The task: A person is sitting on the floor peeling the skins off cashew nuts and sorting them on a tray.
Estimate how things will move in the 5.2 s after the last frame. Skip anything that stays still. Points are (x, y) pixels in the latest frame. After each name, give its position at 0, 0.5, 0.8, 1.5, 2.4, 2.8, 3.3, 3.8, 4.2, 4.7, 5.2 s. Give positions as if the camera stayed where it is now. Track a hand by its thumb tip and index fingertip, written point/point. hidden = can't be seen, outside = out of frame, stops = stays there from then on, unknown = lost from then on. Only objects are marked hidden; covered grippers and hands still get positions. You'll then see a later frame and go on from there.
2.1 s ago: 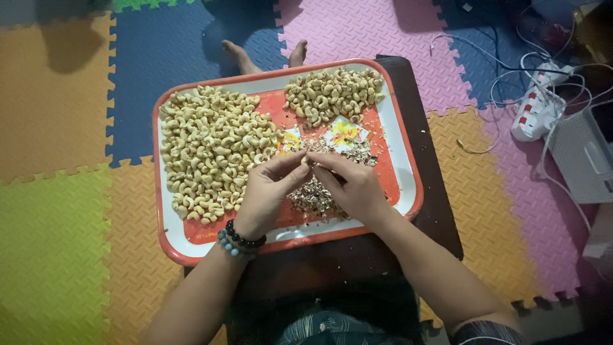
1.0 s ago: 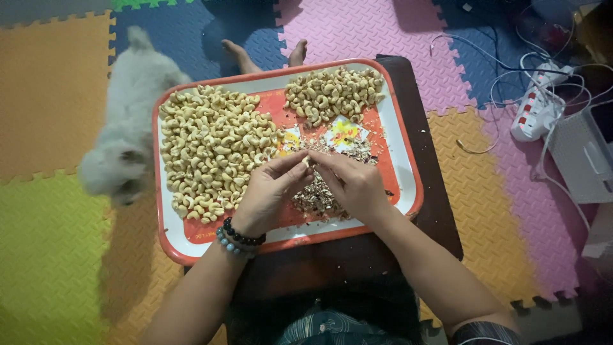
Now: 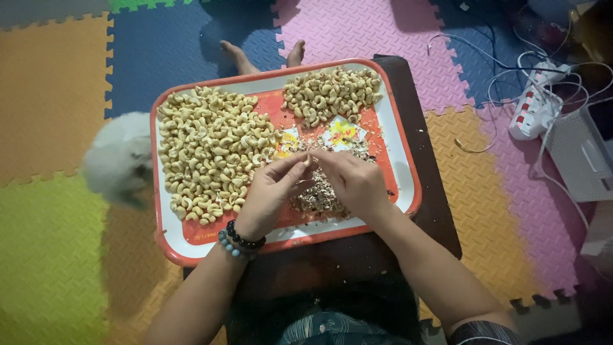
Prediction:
small dark-handled peeling knife: (342, 178) (342, 176) (345, 171) (356, 165) (346, 170) (341, 174) stops
cashew nut: (307, 160) (302, 158) (294, 158) hidden hidden hidden hidden hidden hidden hidden hidden
cashew nut: hidden hidden hidden hidden (311, 152) (306, 155) (307, 157) (306, 160) (307, 160) (304, 160) (309, 167)
left hand: (302, 164)/(308, 153) (291, 153)/(305, 150) (286, 155)/(300, 149) (290, 125)/(294, 113) (308, 159)/(308, 148) (307, 162)/(306, 153) (308, 164)/(305, 155) (306, 166)/(306, 158) (305, 164)/(303, 149) (308, 164)/(304, 159) (308, 172)/(303, 169)
right hand: (323, 161)/(311, 149) (321, 163)/(312, 154) (324, 162)/(317, 152) (337, 151)/(330, 141) (325, 163)/(317, 148) (321, 163)/(311, 150) (319, 162)/(312, 156) (318, 166)/(310, 158) (324, 168)/(314, 157) (318, 166)/(308, 154) (317, 171)/(311, 164)

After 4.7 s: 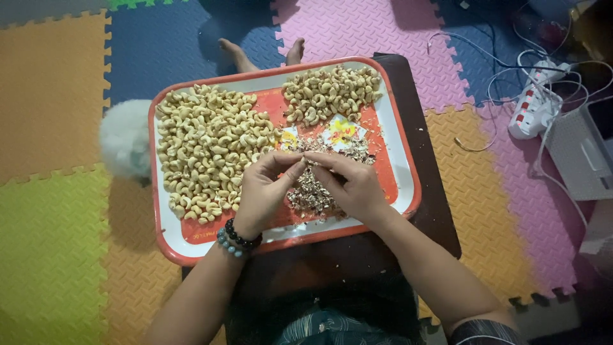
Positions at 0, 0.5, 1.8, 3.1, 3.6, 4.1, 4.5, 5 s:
left hand: (306, 164)/(302, 159) (307, 173)/(302, 169) (302, 166)/(299, 157) (305, 169)/(299, 159) (306, 168)/(298, 155) (304, 168)/(297, 159) (306, 166)/(298, 150) (306, 175)/(293, 150)

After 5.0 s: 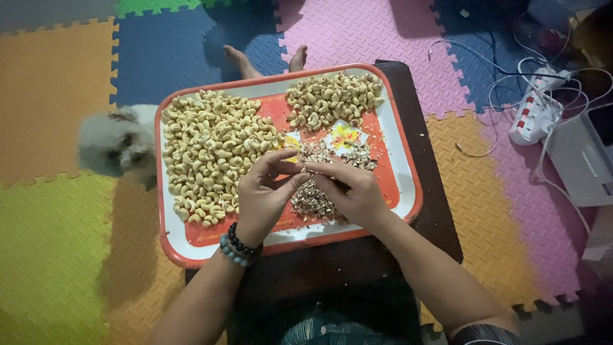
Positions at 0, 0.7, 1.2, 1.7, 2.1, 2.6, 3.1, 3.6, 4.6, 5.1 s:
small dark-handled peeling knife: (339, 185) (341, 184) (337, 188) (338, 183) (340, 181) (337, 186) (336, 186) (339, 182) (369, 167) (354, 175)
left hand: (307, 176)/(294, 151) (305, 175)/(290, 145) (304, 176)/(287, 142) (306, 177)/(287, 142) (309, 178)/(290, 141) (305, 175)/(284, 137) (302, 176)/(282, 132) (304, 173)/(285, 138) (293, 132)/(290, 123) (313, 162)/(312, 155)
right hand: (318, 176)/(310, 166) (319, 171)/(309, 165) (315, 174)/(305, 166) (316, 177)/(307, 166) (318, 175)/(308, 168) (315, 177)/(306, 170) (315, 177)/(306, 170) (317, 176)/(308, 165) (348, 155)/(342, 147) (334, 165)/(323, 152)

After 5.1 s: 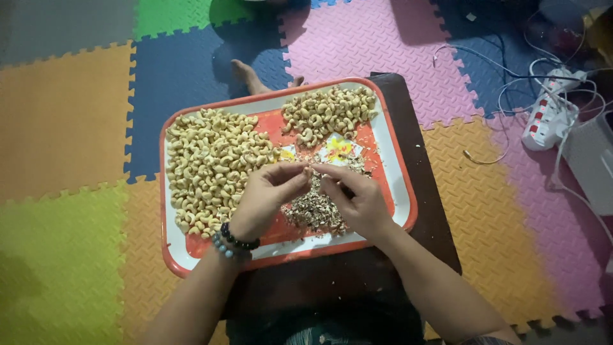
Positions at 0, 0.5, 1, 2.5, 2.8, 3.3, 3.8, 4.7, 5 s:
small dark-handled peeling knife: (345, 189) (333, 198) (332, 208) (333, 194) (328, 199) stops
cashew nut: (308, 172) (298, 190) (297, 199) (298, 193) (296, 189) (294, 191) (297, 195) stops
left hand: (307, 175)/(307, 168) (300, 195)/(302, 178) (302, 206)/(303, 190) (305, 200)/(305, 189) (300, 201)/(295, 183) (302, 201)/(294, 186) (302, 204)/(296, 187) (301, 202)/(293, 187) (305, 204)/(296, 191)
right hand: (325, 178)/(314, 166) (314, 192)/(302, 179) (309, 199)/(297, 190) (312, 189)/(305, 183) (306, 196)/(298, 181) (309, 191)/(298, 181) (308, 196)/(298, 189) stops

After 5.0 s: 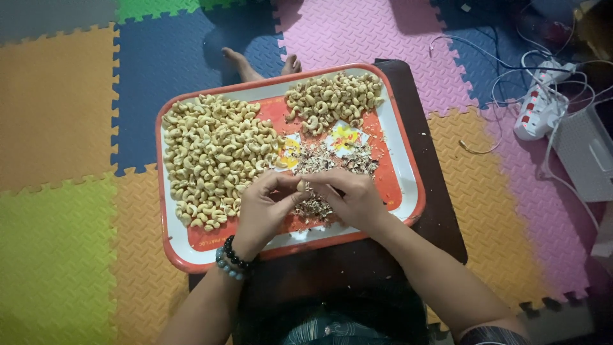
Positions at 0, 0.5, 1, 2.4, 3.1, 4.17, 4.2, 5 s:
small dark-handled peeling knife: (336, 191) (338, 190) (335, 190) (358, 164) (342, 182) (343, 175) (345, 174) (341, 183)
cashew nut: hidden hidden hidden (299, 121) (301, 163) (308, 164) stops
left hand: (310, 194)/(301, 181) (308, 193)/(299, 183) (301, 188)/(298, 180) (299, 122)/(297, 118) (300, 168)/(304, 154) (300, 168)/(301, 157) (300, 167)/(301, 157) (305, 174)/(299, 160)
right hand: (314, 183)/(304, 177) (316, 187)/(305, 175) (315, 186)/(305, 175) (340, 154)/(333, 136) (319, 174)/(307, 163) (324, 171)/(315, 159) (325, 169)/(317, 157) (319, 171)/(309, 156)

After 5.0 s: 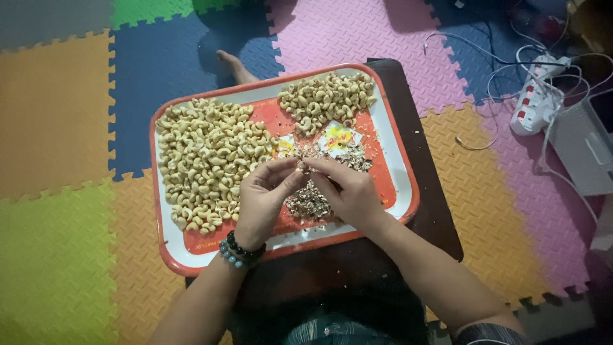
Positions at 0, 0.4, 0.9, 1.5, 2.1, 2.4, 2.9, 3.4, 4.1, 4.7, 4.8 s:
small dark-handled peeling knife: (334, 184) (337, 181) (336, 182) (388, 196) (336, 184) (335, 190) (339, 180) (337, 187) (342, 177) (361, 165) (361, 163)
left hand: (299, 175)/(294, 162) (309, 177)/(298, 160) (308, 179)/(295, 157) (313, 181)/(298, 160) (308, 178)/(288, 150) (307, 181)/(288, 149) (308, 181)/(288, 149) (310, 180)/(292, 150) (287, 161)/(296, 161) (305, 127)/(310, 120) (311, 128)/(312, 129)
right hand: (313, 172)/(303, 157) (316, 171)/(305, 160) (314, 180)/(306, 160) (319, 175)/(304, 163) (315, 174)/(308, 159) (313, 174)/(302, 163) (316, 172)/(309, 159) (316, 169)/(303, 161) (320, 171)/(312, 158) (341, 153)/(333, 142) (343, 152)/(335, 140)

